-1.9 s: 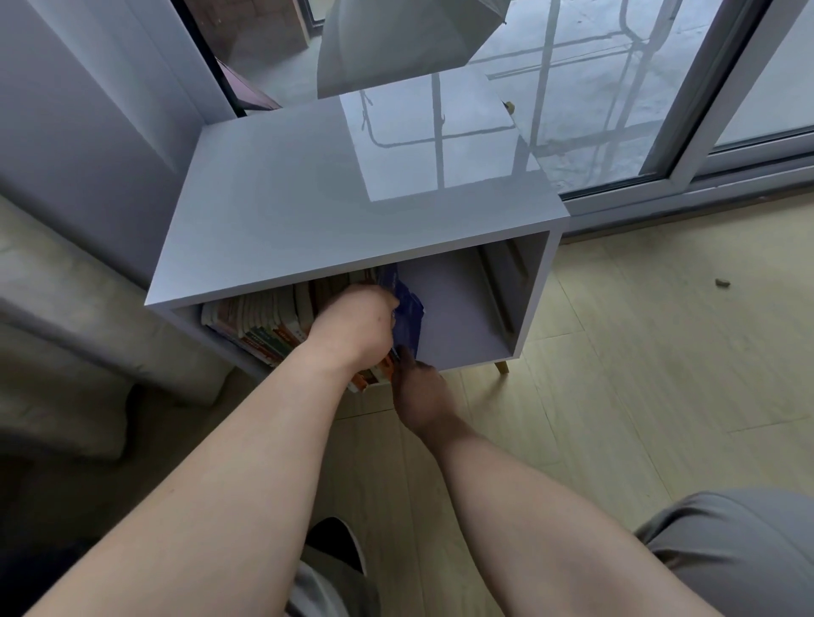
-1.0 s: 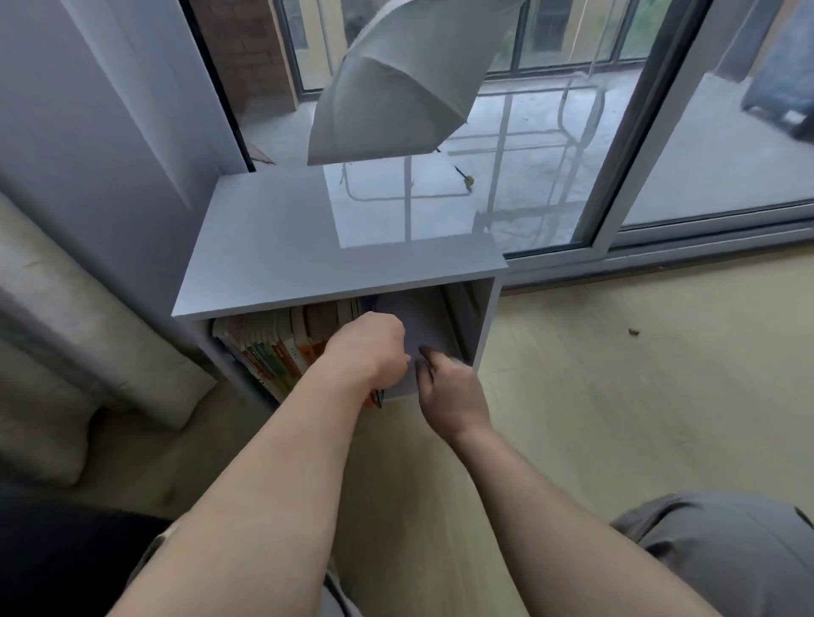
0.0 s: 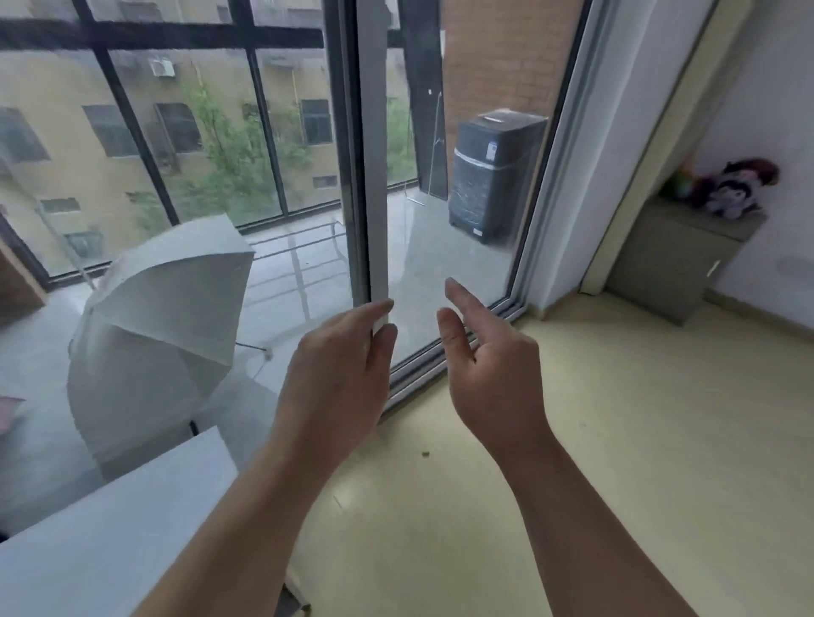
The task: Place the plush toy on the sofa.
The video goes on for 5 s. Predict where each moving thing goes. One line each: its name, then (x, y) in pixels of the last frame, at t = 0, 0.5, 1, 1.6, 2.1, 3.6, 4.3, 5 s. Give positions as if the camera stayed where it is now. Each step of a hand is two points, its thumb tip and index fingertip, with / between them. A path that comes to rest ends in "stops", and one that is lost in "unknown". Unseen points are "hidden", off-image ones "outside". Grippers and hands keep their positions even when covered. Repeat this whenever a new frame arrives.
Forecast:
purple plush toy: (733, 195) (733, 195) (733, 195) (733, 195) (733, 195) (751, 203) (748, 170) (745, 151)
red plush toy: (755, 174) (755, 174) (755, 174) (755, 174) (755, 174) (755, 174) (768, 177) (775, 158)
left hand: (387, 326)/(391, 299) outside outside outside outside (784, 179)/(780, 177) (781, 138)/(769, 133) (788, 115)/(773, 109)
right hand: (446, 312)/(450, 280) outside outside outside outside outside/(813, 134) (775, 168)/(767, 157) (779, 141)/(771, 135)

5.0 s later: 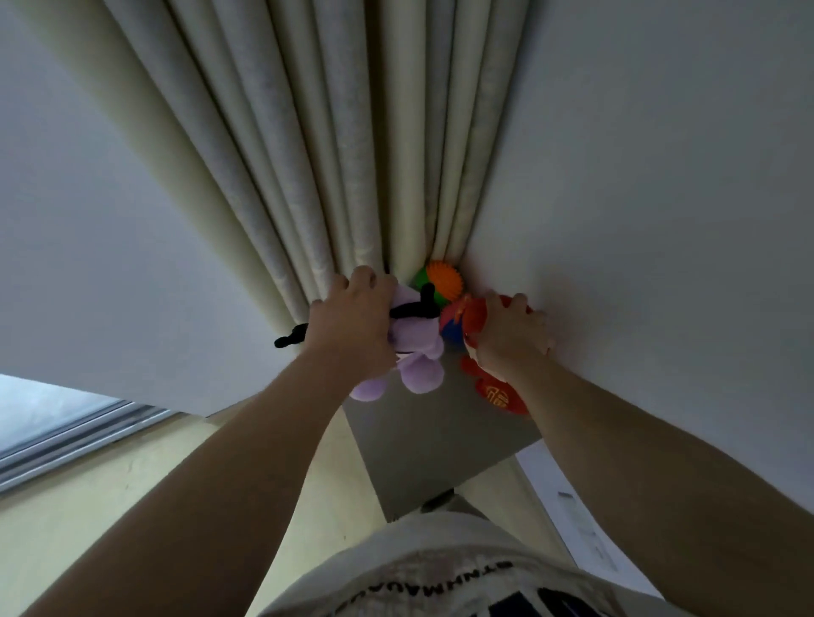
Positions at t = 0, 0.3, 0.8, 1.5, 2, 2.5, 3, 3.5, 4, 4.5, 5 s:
purple plush toy: (388, 338) (362, 306) (254, 238) outside hidden hidden hidden hidden hidden hidden hidden
red plush toy: (497, 351) (495, 308) (539, 273) (238, 495) hidden hidden hidden hidden hidden hidden hidden
left hand: (385, 349)/(391, 294) (341, 305)/(353, 243) (183, 276)/(102, 103) outside unknown
right hand: (478, 340)/(493, 301) (477, 289)/(506, 227) (536, 286)/outside (199, 535)/(35, 340) unknown

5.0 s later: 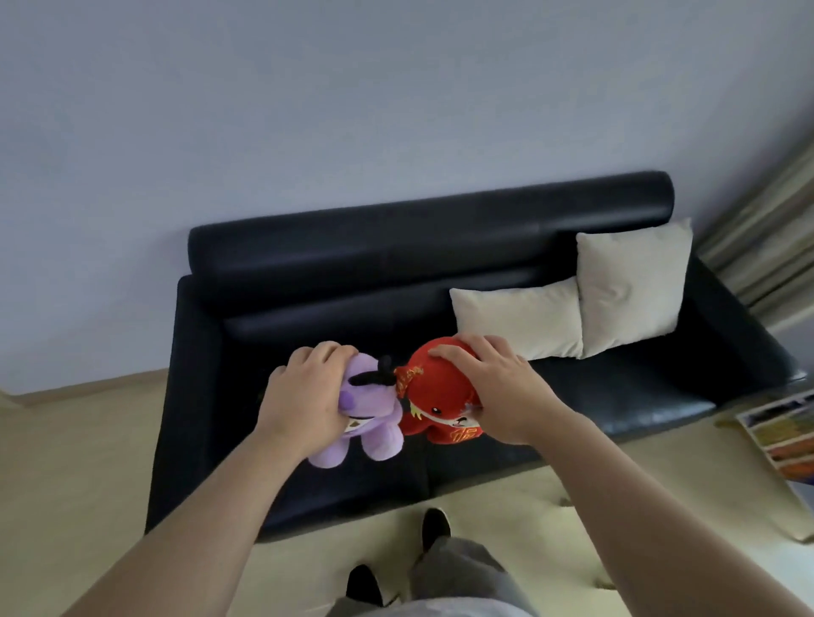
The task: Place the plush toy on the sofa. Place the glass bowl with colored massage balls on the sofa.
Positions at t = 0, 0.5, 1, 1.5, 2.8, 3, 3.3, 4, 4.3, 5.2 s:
purple plush toy: (356, 407) (376, 312) (376, 313) (388, 320) (391, 303) (391, 303) (391, 303) hidden hidden hidden
red plush toy: (441, 389) (424, 291) (414, 294) (416, 295) (431, 302) (431, 302) (431, 302) hidden hidden hidden
left hand: (366, 407)/(360, 358) (366, 334)/(366, 299) (372, 328)/(370, 301) (382, 332)/(380, 310) (424, 194)/(410, 163) (454, 82)/(439, 38) outside unknown
right hand: (456, 412)/(433, 341) (436, 323)/(414, 284) (425, 316)/(409, 288) (427, 315)/(413, 293) (444, 174)/(455, 145) (487, 69)/(511, 21) outside unknown

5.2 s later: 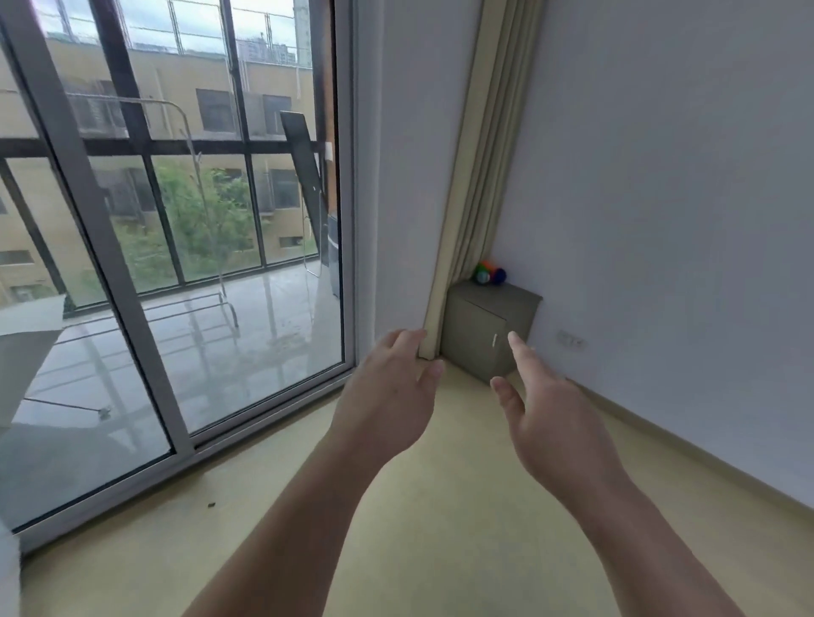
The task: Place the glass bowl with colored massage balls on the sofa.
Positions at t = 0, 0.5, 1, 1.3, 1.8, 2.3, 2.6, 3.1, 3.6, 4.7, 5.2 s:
glass bowl with colored massage balls: (488, 275) (488, 275) (488, 275) (488, 275) (488, 275) (488, 275) (488, 275) (493, 276) (499, 258) (504, 203) (510, 206)
left hand: (439, 356)/(426, 324) (497, 258)/(487, 247) (492, 223)/(488, 217) (495, 211)/(493, 206) (500, 218)/(499, 215) (499, 227)/(501, 228) (502, 242)/(504, 241) (495, 259)/(497, 261) (503, 252)/(506, 253) (517, 193)/(519, 187) (523, 197)/(527, 190)
right hand: (500, 371)/(515, 322) (530, 261)/(540, 243) (514, 221)/(522, 211) (509, 212)/(517, 206) (511, 213)/(515, 212) (505, 233)/(506, 235) (507, 264)/(507, 264) (495, 285)/(495, 285) (504, 277)/(502, 276) (515, 211)/(513, 211) (521, 214)/(518, 215)

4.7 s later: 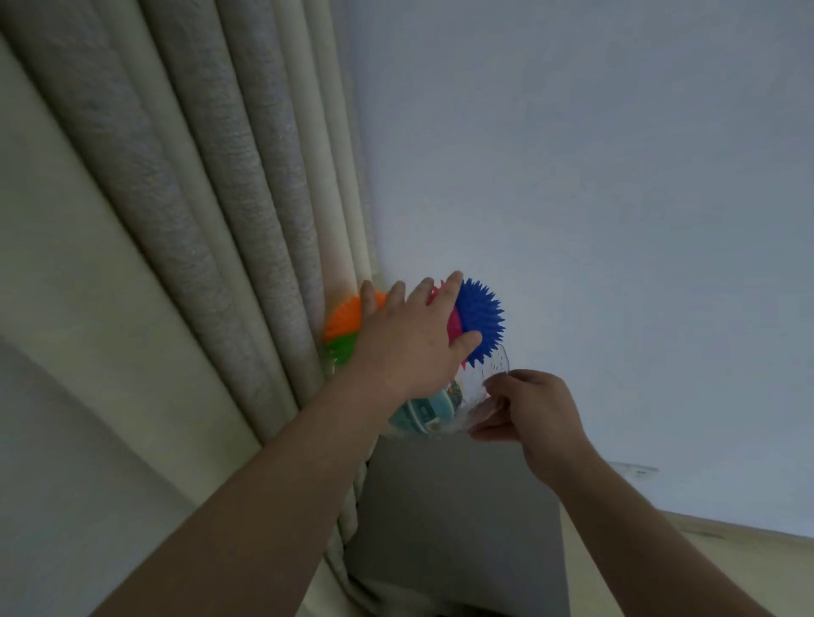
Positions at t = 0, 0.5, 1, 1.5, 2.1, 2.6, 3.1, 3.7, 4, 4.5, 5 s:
glass bowl with colored massage balls: (417, 356) (464, 385) (470, 430) outside hidden hidden hidden hidden hidden hidden hidden
left hand: (477, 322)/(457, 267) (536, 356)/(517, 290) (543, 382)/(496, 325) outside unknown
right hand: (492, 394)/(482, 397) (542, 425)/(532, 430) (558, 431)/(550, 442) outside unknown

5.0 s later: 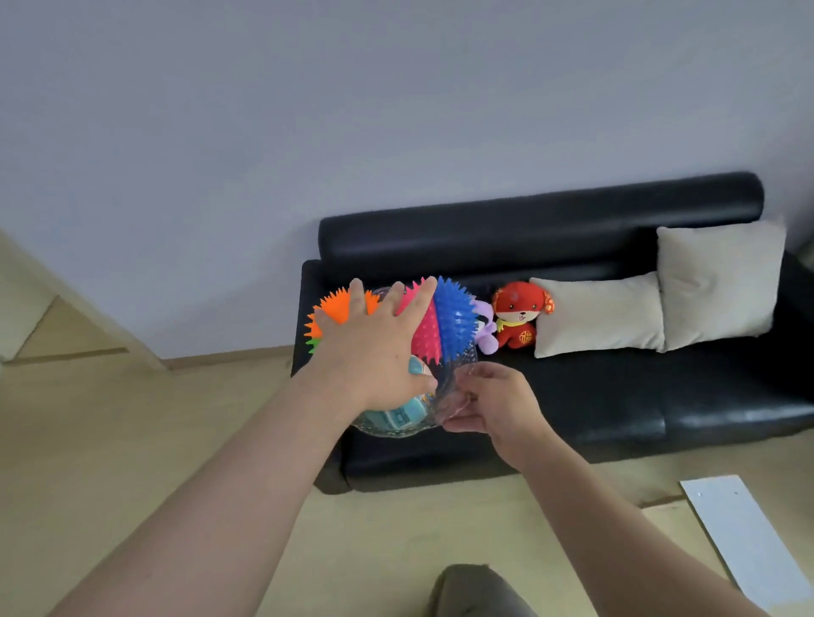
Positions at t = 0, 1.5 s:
glass bowl with colored massage balls: (394, 356) (411, 344)
left hand: (437, 373)/(431, 270) (407, 354)/(423, 321)
right hand: (463, 383)/(454, 380) (440, 358)/(436, 359)

